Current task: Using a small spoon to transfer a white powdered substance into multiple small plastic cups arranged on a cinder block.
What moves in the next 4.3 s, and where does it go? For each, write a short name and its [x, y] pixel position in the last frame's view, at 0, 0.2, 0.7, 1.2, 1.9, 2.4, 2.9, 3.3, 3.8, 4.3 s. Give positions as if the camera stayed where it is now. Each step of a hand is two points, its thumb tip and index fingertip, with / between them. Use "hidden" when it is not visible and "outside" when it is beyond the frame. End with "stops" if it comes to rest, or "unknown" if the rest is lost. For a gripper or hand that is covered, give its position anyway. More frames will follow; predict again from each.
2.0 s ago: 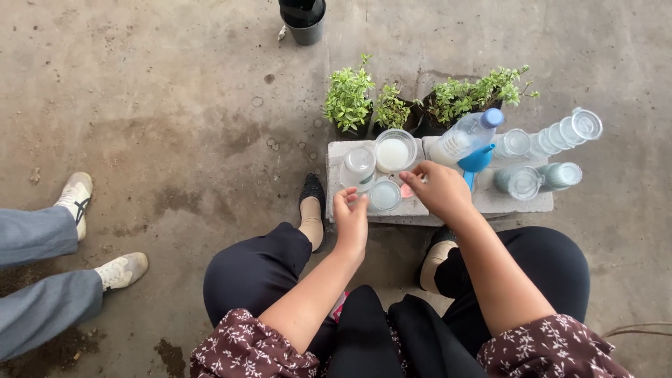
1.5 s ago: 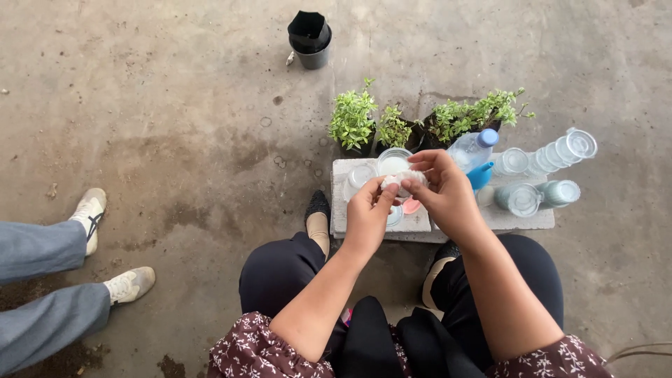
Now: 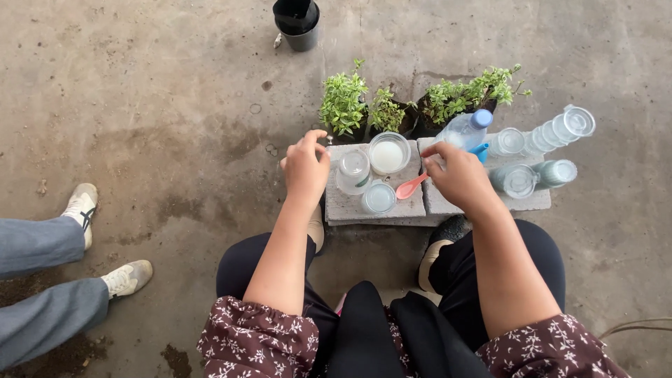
small clear cup with hinged lid: [578, 122] [578, 122] [578, 122] [578, 122] [580, 117] [498, 112] [410, 151] [365, 150] [346, 144] [360, 149]
left hand: [326, 155]/[325, 138] [318, 162]/[316, 143] [343, 150]/[339, 114] [397, 121]/[385, 90] [417, 116]/[414, 98] [457, 128]/[434, 102] [396, 142]/[396, 132] [355, 141]/[359, 135] [330, 132]/[343, 131] [341, 120]/[351, 128]
right hand: [427, 163]/[423, 160] [432, 175]/[430, 173] [507, 157]/[519, 177] [600, 139]/[601, 138] [573, 129]/[579, 130] [495, 129]/[501, 126] [408, 158]/[415, 157] [371, 146]/[373, 149] [359, 153]/[357, 149] [368, 157]/[365, 160]

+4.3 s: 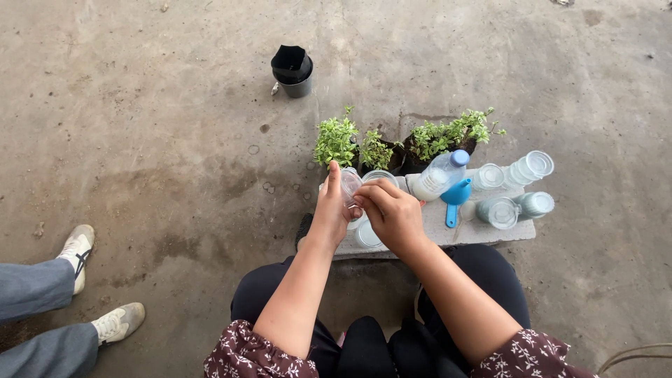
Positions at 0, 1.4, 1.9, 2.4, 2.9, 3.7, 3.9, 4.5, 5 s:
orange plastic spoon: [411, 214] [411, 214] [411, 214] [411, 214] [411, 214] [400, 210] [397, 215] [395, 232] [404, 192]
small clear cup with hinged lid: [351, 188] [381, 190] [385, 197] [379, 187] [354, 170] [341, 176] [338, 183] [341, 175] [342, 170]
left hand: [333, 162]/[343, 167] [372, 189]/[385, 193] [372, 180]/[381, 180] [364, 172]/[372, 169] [335, 161]/[343, 158] [323, 170]/[335, 161] [323, 176]/[333, 168] [323, 166]/[334, 157] [323, 164]/[328, 155]
right hand: [359, 194]/[356, 197] [420, 155]/[416, 157] [400, 202]/[400, 206] [423, 215]/[430, 225] [431, 219]/[435, 215] [407, 207]/[414, 209] [397, 205]/[406, 207] [397, 211]/[406, 214] [413, 182]/[415, 157]

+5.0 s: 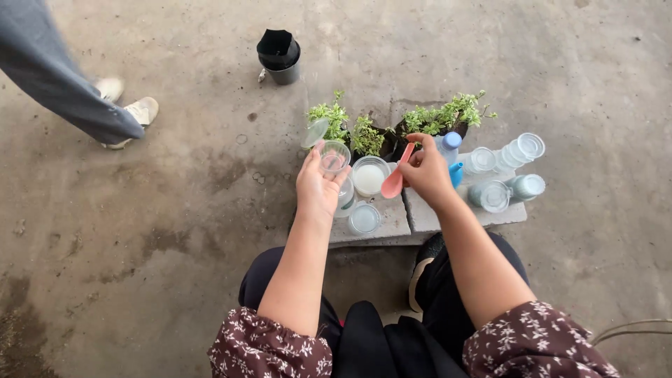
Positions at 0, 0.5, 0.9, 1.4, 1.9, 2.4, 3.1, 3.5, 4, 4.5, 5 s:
orange plastic spoon: [398, 174] [380, 171] [378, 171] [382, 175] [384, 160] [393, 138] [381, 141] [378, 146] [395, 161] [381, 176] [381, 176]
small clear cup with hinged lid: [334, 158] [335, 159] [331, 165] [336, 163] [336, 160] [349, 158] [358, 157] [357, 158] [348, 154] [351, 152] [345, 150]
left hand: [315, 151]/[319, 142] [318, 148]/[324, 141] [315, 154]/[321, 148] [320, 155]/[327, 147] [318, 152]/[325, 145] [331, 151]/[340, 144] [342, 146]/[351, 141] [341, 147]/[349, 142] [331, 146]/[340, 141] [334, 144]/[342, 139] [327, 143]/[335, 137]
right hand: [406, 169]/[408, 143] [392, 162]/[394, 155] [396, 165]/[399, 164] [396, 167]/[398, 165] [412, 155]/[411, 156] [431, 138]/[430, 137] [410, 150]/[405, 150] [411, 153]/[407, 152] [424, 163]/[424, 161] [407, 187]/[405, 194] [373, 214]/[371, 220]

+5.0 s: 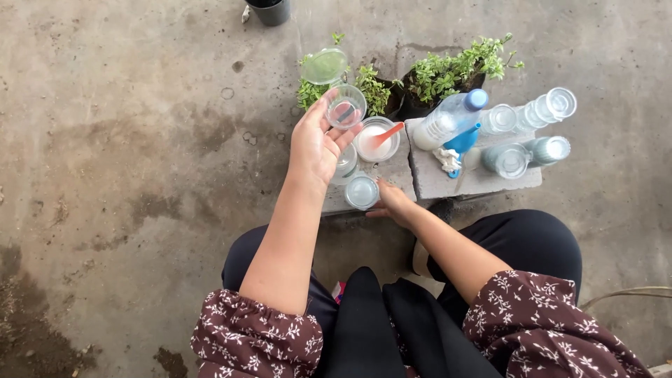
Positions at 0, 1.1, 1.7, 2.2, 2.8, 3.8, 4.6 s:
orange plastic spoon: [386, 134] [386, 134] [386, 134] [383, 141] [380, 149] [383, 148] [403, 112]
small closed plastic cup with white contents: [362, 192] [338, 185] stops
right hand: [375, 178]/[372, 183] [351, 175]/[348, 176] [418, 140]/[423, 128] [393, 129]/[393, 133] [404, 143]/[402, 146] [396, 143]/[402, 141] [442, 118]/[443, 115]

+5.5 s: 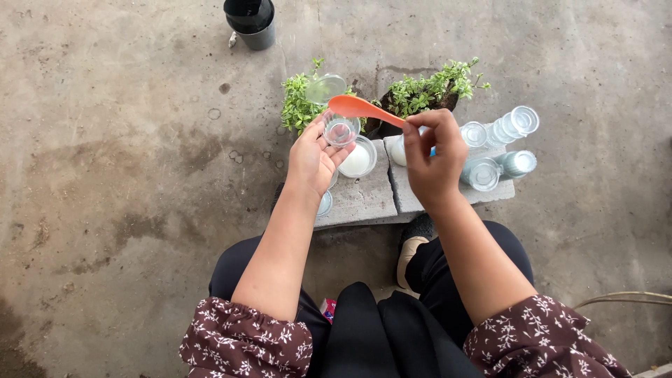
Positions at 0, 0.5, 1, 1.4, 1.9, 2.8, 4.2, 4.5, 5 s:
orange plastic spoon: [364, 109] [362, 123] [373, 135] [386, 130] [372, 155] [379, 143] [375, 121] [370, 155] [365, 158]
small clear cup with hinged lid: [340, 128] [341, 126] [349, 134] [336, 132] [320, 130] [325, 128] [328, 128] [316, 122] [316, 127]
left hand: [320, 124]/[327, 112] [322, 120]/[330, 107] [331, 126]/[340, 114] [317, 126]/[325, 114] [301, 125]/[306, 114] [305, 124]/[310, 112] [308, 121]/[315, 110] [295, 118]/[301, 106] [297, 119]/[301, 111]
right hand: [412, 123]/[411, 124] [397, 131]/[396, 134] [408, 145]/[409, 148] [419, 145]/[419, 142] [390, 154]/[392, 154] [404, 143]/[405, 142] [417, 133]/[420, 129] [392, 152]/[396, 150] [383, 156]/[386, 155]

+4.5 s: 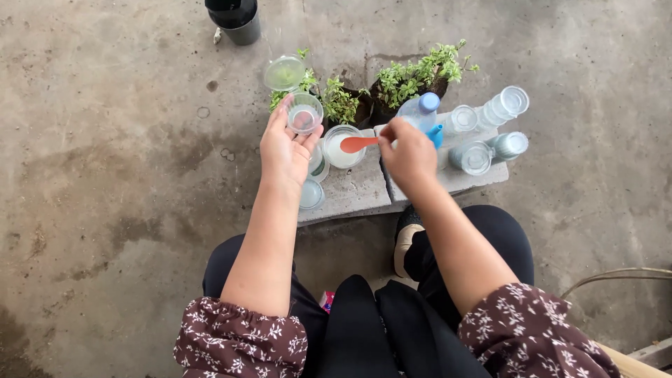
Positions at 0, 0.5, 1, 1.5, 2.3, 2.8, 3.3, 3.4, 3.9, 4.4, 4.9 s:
orange plastic spoon: [359, 144] [355, 148] [369, 131] [393, 78] [361, 83] [363, 89] [371, 82] [376, 87] [395, 78] [360, 140] [363, 127]
small clear cup with hinged lid: [302, 113] [303, 118] [304, 113] [305, 104] [320, 118] [339, 107] [340, 107] [342, 108] [319, 110] [314, 111] [310, 110]
left hand: [281, 110]/[286, 97] [283, 111]/[287, 102] [284, 99]/[290, 101] [284, 97]/[291, 95] [297, 113]/[302, 104] [314, 104]/[319, 90] [317, 102]/[322, 88] [318, 102]/[322, 89] [296, 106]/[297, 94] [292, 107]/[293, 93] [288, 107]/[287, 95]
right hand: [381, 140]/[386, 138] [374, 145]/[376, 143] [398, 136]/[399, 134] [439, 86]/[438, 83] [413, 80]/[416, 78] [412, 86]/[417, 82] [420, 88]/[423, 83] [417, 92]/[419, 88] [435, 92]/[436, 87] [374, 127]/[375, 128] [391, 115]/[390, 114]

